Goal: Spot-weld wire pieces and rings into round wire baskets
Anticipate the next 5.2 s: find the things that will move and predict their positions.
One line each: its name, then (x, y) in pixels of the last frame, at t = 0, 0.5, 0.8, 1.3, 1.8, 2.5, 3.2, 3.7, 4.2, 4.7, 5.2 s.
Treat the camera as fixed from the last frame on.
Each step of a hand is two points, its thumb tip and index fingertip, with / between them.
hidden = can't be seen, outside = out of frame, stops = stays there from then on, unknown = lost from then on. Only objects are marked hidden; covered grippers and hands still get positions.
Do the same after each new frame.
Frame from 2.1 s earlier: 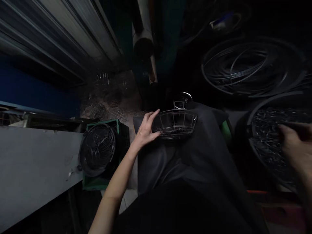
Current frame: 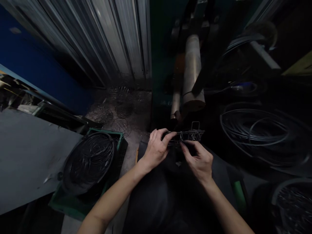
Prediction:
round wire basket: (184, 137) (185, 132) (185, 128) (181, 125) (182, 126) (181, 125) (177, 127) (173, 135) (184, 146) (189, 143) (187, 138)
short bent wire piece: (181, 136) (181, 132) (181, 128) hidden hidden hidden hidden hidden hidden hidden hidden
short bent wire piece: hidden hidden hidden hidden hidden hidden hidden hidden hidden (213, 155) (186, 138)
left hand: (164, 144)/(175, 133) (166, 138)/(175, 127) (168, 134)/(174, 124) (166, 132)/(173, 122) (165, 131)/(174, 122) (166, 132)/(173, 122) (165, 137)/(157, 120) (155, 144)/(154, 131) (163, 151)/(167, 137) (170, 148)/(180, 134) (167, 144)/(178, 131)
right hand: (182, 144)/(183, 144) (183, 139)/(183, 138) (182, 136)/(182, 134) (180, 133)/(180, 132) (180, 134)/(180, 132) (180, 133)/(180, 132) (262, 173)/(263, 170) (286, 220)/outside unknown

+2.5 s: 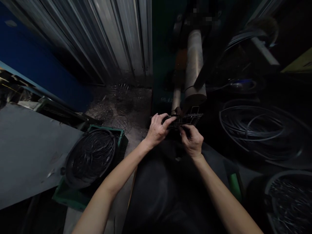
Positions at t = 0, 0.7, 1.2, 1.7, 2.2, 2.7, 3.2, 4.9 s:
round wire basket: (181, 120) (178, 122) (174, 130) (184, 140) (189, 137) (188, 133) (184, 123) (177, 122)
short bent wire piece: hidden hidden hidden hidden (212, 148) (186, 133) (181, 125) hidden
left hand: (166, 127)/(174, 118) (166, 132)/(158, 116) (156, 139)/(155, 126) (164, 145)/(168, 132) (170, 142)/(181, 129) (168, 139)/(179, 126) (167, 132)/(175, 121) (163, 129)/(155, 113)
right hand: (180, 128)/(180, 127) (256, 164)/(258, 161) (276, 208)/(293, 220) unknown

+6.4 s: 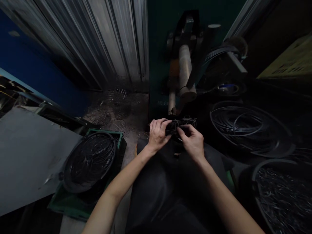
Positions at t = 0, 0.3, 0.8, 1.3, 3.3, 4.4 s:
left hand: (169, 133)/(170, 121) (170, 132)/(171, 120) (170, 128)/(171, 118) (173, 125)/(171, 116) (165, 132)/(166, 121) (170, 130)/(172, 119)
right hand: (178, 128)/(178, 129) (177, 129)/(178, 129) (177, 127)/(177, 126) (177, 125)/(178, 125) (276, 180)/(281, 181) (178, 128)/(177, 128)

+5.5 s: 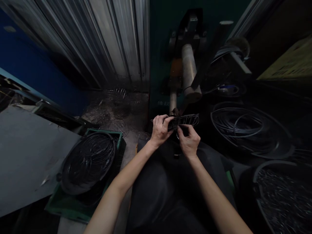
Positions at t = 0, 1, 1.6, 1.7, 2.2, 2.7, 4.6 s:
round wire basket: (179, 121) (178, 121) (179, 121) (180, 120) (179, 120) (179, 119) (179, 132)
left hand: (172, 127)/(172, 117) (172, 126)/(173, 117) (174, 125)/(173, 117) (174, 125)/(173, 117) (173, 125)/(173, 117) (173, 124)/(173, 116) (171, 146)/(181, 146)
right hand: (179, 127)/(179, 127) (178, 127)/(179, 127) (178, 127)/(179, 127) (178, 127)/(180, 127) (178, 127)/(179, 127) (178, 125)/(179, 125) (261, 189)/(275, 202)

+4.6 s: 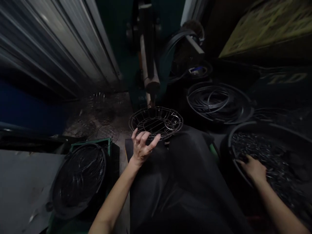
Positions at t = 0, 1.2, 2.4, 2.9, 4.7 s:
round wire basket: (156, 124) (163, 126) (156, 113) (156, 111) (164, 135)
short bent wire piece: hidden (165, 127) (155, 115) (155, 112) hidden
left hand: (153, 139)/(160, 136) (157, 133)/(156, 122) (152, 122)/(150, 113) (152, 119)/(150, 110) (152, 144)/(153, 128)
right hand: (237, 152)/(247, 159) (166, 130)/(168, 132) (158, 120)/(158, 119) (156, 116)/(157, 116) (253, 145)/(258, 145)

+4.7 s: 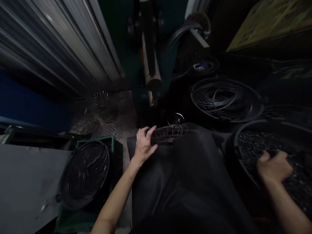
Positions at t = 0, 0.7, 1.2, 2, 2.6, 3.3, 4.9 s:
round wire basket: (167, 133) (171, 139) (168, 134) (160, 116) (160, 111) (158, 108) (155, 112)
short bent wire piece: hidden (205, 145) (170, 125) (158, 117) (157, 112) hidden hidden
left hand: (154, 142)/(155, 126) (160, 144)/(167, 131) (157, 138)/(164, 126) (149, 126)/(154, 116) (149, 121)/(153, 111) (148, 117)/(152, 108) (145, 122)/(136, 112)
right hand: (261, 144)/(267, 145) (209, 148)/(205, 145) (172, 131)/(172, 131) (159, 122)/(159, 122) (159, 117)/(159, 116) (157, 114)/(157, 114) (247, 148)/(262, 152)

